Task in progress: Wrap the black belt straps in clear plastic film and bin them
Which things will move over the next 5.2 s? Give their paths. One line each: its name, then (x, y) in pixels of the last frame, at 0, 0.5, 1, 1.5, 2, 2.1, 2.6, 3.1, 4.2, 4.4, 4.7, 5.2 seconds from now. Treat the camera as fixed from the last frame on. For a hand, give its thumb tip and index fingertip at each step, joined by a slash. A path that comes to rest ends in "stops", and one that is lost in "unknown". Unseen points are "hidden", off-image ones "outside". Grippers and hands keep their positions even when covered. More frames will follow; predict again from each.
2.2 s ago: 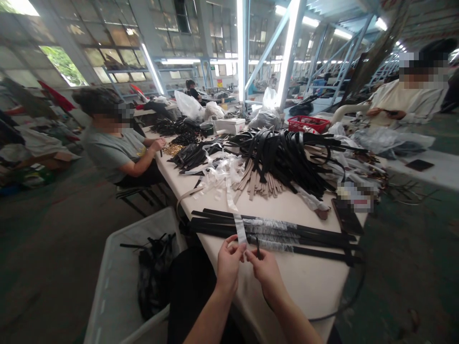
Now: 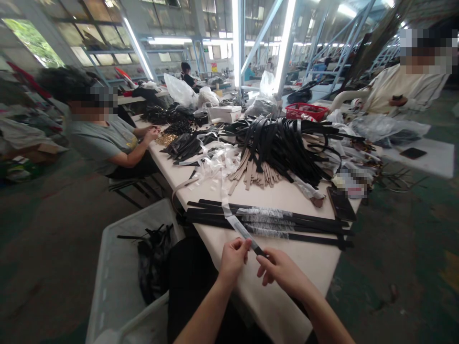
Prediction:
black belt strap: (276, 266) (285, 273) (273, 260) (276, 254) (269, 258) (270, 261) (268, 248) (275, 244) (261, 234) (258, 225) (258, 228) (237, 225)
clear plastic sleeve: (235, 223) (214, 223) (215, 221) (217, 222) (211, 216) (212, 218) (214, 222) (221, 227) (261, 234) (254, 225) (255, 228) (272, 225)
bundle of plastic-wrapped black straps: (268, 224) (268, 224) (268, 224) (268, 224) (268, 224) (268, 224) (268, 224) (268, 224) (268, 224) (268, 224) (268, 224) (259, 217)
left hand: (246, 239)/(244, 252) (239, 233)/(239, 245) (245, 235)/(245, 247) (255, 234)/(255, 246) (244, 230)/(245, 241) (246, 232)/(246, 243) (258, 237)/(257, 249) (252, 244)/(253, 238) (203, 232)/(210, 223) (187, 224)/(192, 221) (190, 222)/(192, 216) (163, 216)/(165, 208)
right hand: (261, 261)/(262, 270) (265, 256)/(265, 263) (268, 257)/(270, 267) (273, 243)/(276, 256) (276, 262)/(275, 268) (275, 260)/(278, 270) (273, 251)/(275, 261) (289, 251)/(292, 257) (316, 242)/(317, 248) (320, 229)/(325, 237) (262, 222)/(261, 209) (244, 219)/(243, 219)

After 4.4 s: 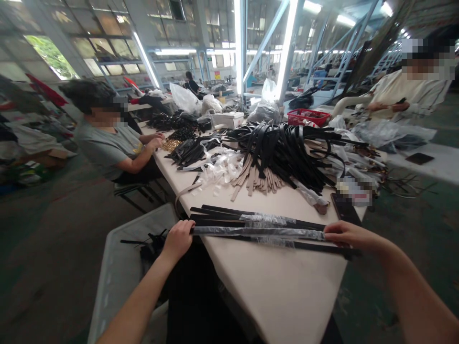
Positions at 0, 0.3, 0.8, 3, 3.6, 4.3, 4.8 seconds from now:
black belt strap: (262, 232) (262, 234) (241, 232) hidden hidden hidden hidden
clear plastic sleeve: (258, 232) (259, 235) (276, 233) hidden hidden hidden hidden
bundle of plastic-wrapped black straps: (270, 224) (270, 224) (265, 225) (215, 242) (139, 261) (155, 267) (155, 267)
left hand: (192, 230)/(196, 227) (194, 228)/(197, 222) (168, 222)/(170, 213) (134, 295)/(138, 287) (131, 275)/(121, 279) (208, 204)/(210, 201) (202, 180)/(201, 179)
right hand: (326, 237)/(331, 245) (266, 229)/(265, 215) (248, 226)/(247, 226) (209, 208)/(205, 210) (114, 235)/(105, 231) (243, 157)/(249, 149) (252, 159)/(252, 159)

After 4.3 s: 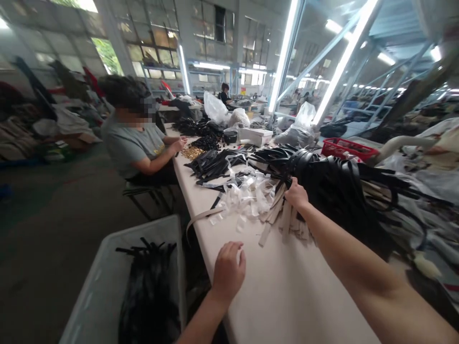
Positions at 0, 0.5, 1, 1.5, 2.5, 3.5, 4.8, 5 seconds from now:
black belt strap: (292, 180) (305, 176) (343, 221) outside outside outside outside outside
clear plastic sleeve: hidden (228, 196) (249, 219) (302, 334) outside (300, 327) (281, 265) (293, 267)
left hand: (239, 252)/(242, 246) (231, 207)/(229, 206) (253, 244)/(253, 246) outside (295, 311)/(303, 316) unknown
right hand: (285, 189)/(294, 179) (301, 195)/(297, 194) (356, 298)/(338, 296) outside outside outside outside (332, 326)/(334, 334)

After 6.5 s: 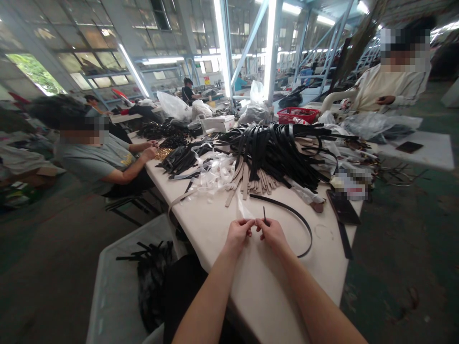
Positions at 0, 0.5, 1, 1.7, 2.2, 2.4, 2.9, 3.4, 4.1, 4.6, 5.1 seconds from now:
black belt strap: (310, 232) (310, 235) (310, 237) (314, 252) (318, 283) (317, 264) (307, 258) (288, 264) (278, 242) (264, 238) (270, 234)
clear plastic sleeve: (244, 210) (238, 211) (239, 212) (232, 209) (231, 211) (230, 219) (222, 225) (218, 223) (230, 227) (225, 230) (242, 230)
left hand: (255, 220)/(255, 223) (246, 213)/(247, 218) (249, 214)/(250, 220) (246, 224)/(247, 237) (242, 235)/(242, 225) (238, 225)/(241, 225) (250, 235)/(245, 235) (254, 236)/(250, 237) (246, 237)/(247, 232) (250, 238)/(251, 233) (231, 235)/(237, 227)
right hand: (257, 219)/(257, 225) (255, 229)/(257, 236) (254, 228)/(253, 236) (255, 238)/(258, 246) (259, 240)/(261, 247) (262, 240)/(264, 246) (262, 248)/(262, 253) (263, 251)/(264, 258) (270, 244)/(271, 251) (268, 243)/(271, 250) (276, 238)/(279, 245)

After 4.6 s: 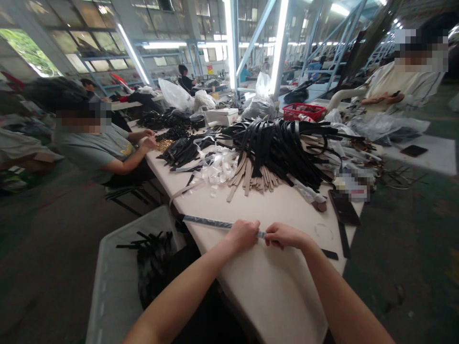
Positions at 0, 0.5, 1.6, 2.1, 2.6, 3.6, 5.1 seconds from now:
black belt strap: (264, 235) (268, 230) (250, 231) (275, 235) stops
clear plastic sleeve: (226, 226) (239, 225) (264, 229) (280, 233) stops
black belt strap: hidden hidden hidden (291, 164) (274, 183) (277, 216) (278, 216)
left hand: (251, 234)/(252, 230) (233, 231)/(239, 223) (180, 222)/(188, 216) (223, 198)/(224, 196) unknown
right hand: (269, 241)/(272, 247) (277, 236)/(280, 243) (302, 232)/(300, 227) (295, 169)/(299, 170) (280, 202)/(274, 201) (246, 234)/(243, 246) (246, 229)/(243, 241)

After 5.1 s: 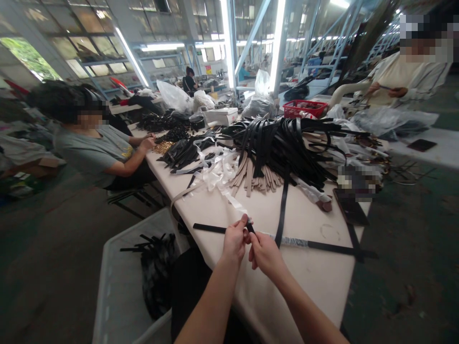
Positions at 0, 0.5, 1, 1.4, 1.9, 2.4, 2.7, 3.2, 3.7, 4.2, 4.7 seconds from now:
black belt strap: (282, 218) (288, 231) (289, 238) (268, 233) (249, 223) (246, 221) (252, 222) (260, 219) (266, 216) (268, 204) (263, 218)
clear plastic sleeve: (234, 203) (234, 213) (219, 225) (216, 222) (213, 222) (219, 224) (225, 226) (229, 218) (279, 218) (285, 207) (273, 216)
left hand: (247, 215)/(250, 221) (242, 226)/(245, 235) (245, 228)/(251, 238) (251, 228)/(256, 241) (257, 223)/(261, 237) (268, 228)/(265, 237) (258, 226)/(257, 224) (276, 224)/(276, 223) (273, 218)/(276, 216) (204, 217)/(207, 214) (197, 222)/(203, 223)
right hand: (249, 232)/(247, 244) (256, 240)/(259, 252) (264, 234)/(269, 246) (265, 232)/(272, 244) (268, 228)/(273, 239) (280, 224)/(285, 233) (289, 226)/(294, 233) (285, 223)/(288, 232) (293, 223)/(298, 231) (306, 212)/(312, 219) (210, 224)/(209, 220)

